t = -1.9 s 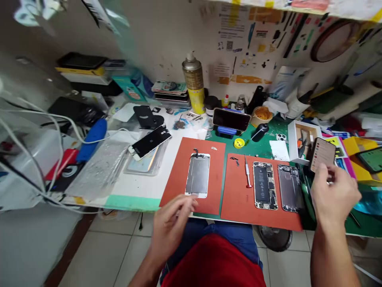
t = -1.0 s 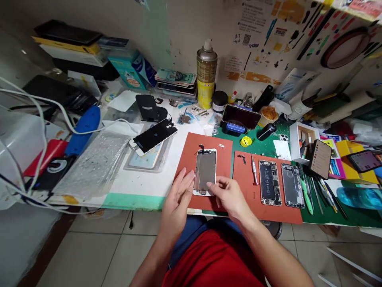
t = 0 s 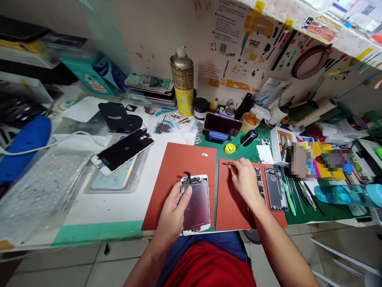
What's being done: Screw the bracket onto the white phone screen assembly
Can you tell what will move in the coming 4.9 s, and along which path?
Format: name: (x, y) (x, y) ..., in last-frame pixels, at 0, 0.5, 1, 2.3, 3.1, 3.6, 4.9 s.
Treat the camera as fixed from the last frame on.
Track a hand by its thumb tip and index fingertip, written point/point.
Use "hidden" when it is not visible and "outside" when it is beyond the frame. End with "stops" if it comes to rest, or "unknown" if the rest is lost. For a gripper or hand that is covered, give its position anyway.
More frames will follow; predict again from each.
white phone screen assembly: (196, 204) (197, 208) (197, 214) (205, 238) (207, 235) (209, 237) (212, 246)
small black flex cable: (227, 165) (215, 193) (210, 201) (202, 196) (207, 206) (207, 206) (210, 216)
left hand: (190, 187)/(191, 182) (190, 186)/(191, 190) (188, 187)/(186, 185) (205, 208)/(206, 198) (198, 209)/(204, 206) (200, 209)/(206, 212) (206, 220)/(208, 214)
right hand: (232, 164)/(227, 167) (218, 191)/(217, 192) (219, 203)/(210, 203) (211, 200)/(205, 197) (199, 209)/(197, 196) (199, 207)/(196, 205) (216, 225)/(216, 224)

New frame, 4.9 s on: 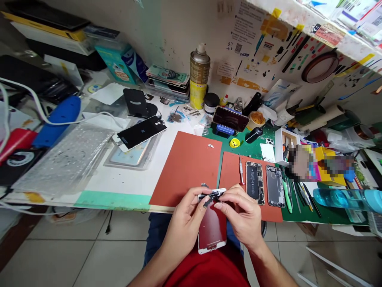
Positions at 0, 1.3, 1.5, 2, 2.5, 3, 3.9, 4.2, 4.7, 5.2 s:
white phone screen assembly: (212, 222) (213, 219) (213, 220) (213, 224) (213, 229) (212, 228) stops
small black flex cable: (213, 196) (213, 195) (213, 196) (211, 191) (215, 187) (215, 188) (210, 191) stops
left hand: (208, 198)/(210, 196) (211, 199)/(213, 195) (211, 198)/(213, 196) (212, 198)/(212, 200) (207, 195)/(211, 196) (207, 195)/(197, 185) (208, 199)/(208, 199) (206, 196)/(207, 191) stops
right hand: (217, 204)/(217, 201) (218, 201)/(216, 194) (218, 201)/(214, 196) (221, 200)/(214, 198) (226, 193)/(219, 194) (225, 196)/(219, 196) (219, 200)/(213, 198) (221, 197)/(215, 195) stops

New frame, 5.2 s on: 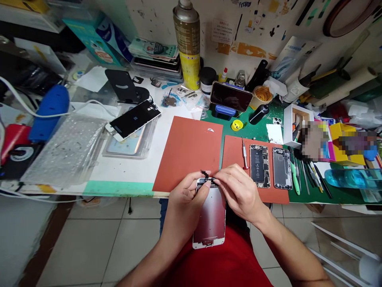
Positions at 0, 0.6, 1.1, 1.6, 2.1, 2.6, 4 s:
white phone screen assembly: (210, 214) (211, 212) (212, 211) (213, 208) (216, 206) (216, 203) (218, 202)
small black flex cable: (208, 177) (209, 177) (209, 176) (213, 181) (214, 184) (214, 186) hidden
left hand: (212, 182)/(208, 178) (212, 181)/(209, 176) (213, 180)/(209, 175) (212, 181)/(209, 177) (211, 186)/(209, 179) (209, 194)/(211, 185) (209, 195)/(211, 186)
right hand: (218, 183)/(211, 180) (218, 182)/(211, 180) (220, 182)/(211, 176) (223, 181)/(218, 178) (222, 186)/(218, 181) (224, 188)/(219, 184) (222, 190)/(220, 186)

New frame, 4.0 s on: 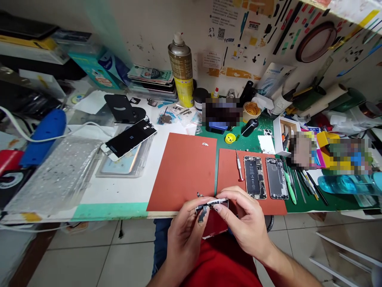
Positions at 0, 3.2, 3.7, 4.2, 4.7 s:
white phone screen assembly: (214, 219) (230, 222) (223, 222) (219, 224) (212, 225)
left hand: (205, 213)/(207, 202) (225, 206)/(214, 196) (217, 206)/(216, 198) (213, 204)/(212, 198) (212, 202)/(208, 197)
right hand: (218, 206)/(215, 202) (229, 199)/(226, 198) (228, 201)/(223, 201) (223, 200)/(218, 202) (216, 200)/(212, 199)

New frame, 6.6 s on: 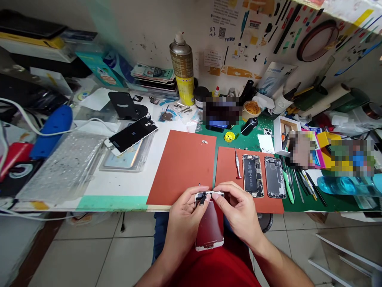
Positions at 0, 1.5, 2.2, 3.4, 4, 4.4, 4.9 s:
white phone screen assembly: (209, 221) (182, 214) (180, 212) (193, 214) (194, 218) (195, 220) (195, 224)
small silver metal bracket: (204, 142) (204, 142) (197, 178) (193, 190) (196, 190) stops
left hand: (210, 195)/(205, 191) (181, 187)/(180, 184) (179, 186)/(179, 183) (193, 194)/(190, 188) (192, 194)/(189, 186) (193, 194)/(189, 188) (196, 194)/(190, 187)
right hand: (215, 193)/(212, 193) (208, 141)/(205, 143) (197, 173)/(195, 177) (200, 189)/(196, 192) (199, 189)/(200, 187) (197, 191)/(200, 189) (198, 192)/(201, 191)

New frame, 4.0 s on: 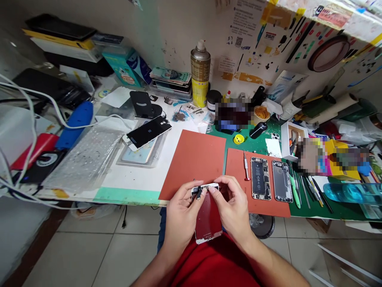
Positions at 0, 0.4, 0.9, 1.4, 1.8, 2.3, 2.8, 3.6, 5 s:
white phone screen assembly: (207, 214) (208, 215) (209, 219) (210, 220) (210, 222) (211, 220) (213, 216) (200, 192) (202, 187)
small black flex cable: hidden hidden hidden hidden (202, 188) (202, 187) (204, 184) (199, 166) (199, 162)
small silver metal bracket: (209, 187) (208, 189) (208, 190) (209, 191) (210, 192) (213, 191) (215, 188) (204, 165) (203, 160)
left hand: (206, 191)/(201, 183) (207, 191)/(202, 185) (211, 190)/(202, 184) (213, 192)/(205, 187) (212, 193)/(202, 179) (211, 191)/(196, 173) (213, 190)/(204, 182) (205, 172)/(204, 171) (199, 180)/(206, 168)
right hand: (212, 186)/(213, 184) (211, 188)/(213, 187) (212, 189)/(214, 188) (212, 191)/(216, 188) (214, 191)/(219, 188) (216, 195)/(222, 181) (217, 190)/(225, 179) (205, 168)/(204, 175) (210, 166)/(207, 162)

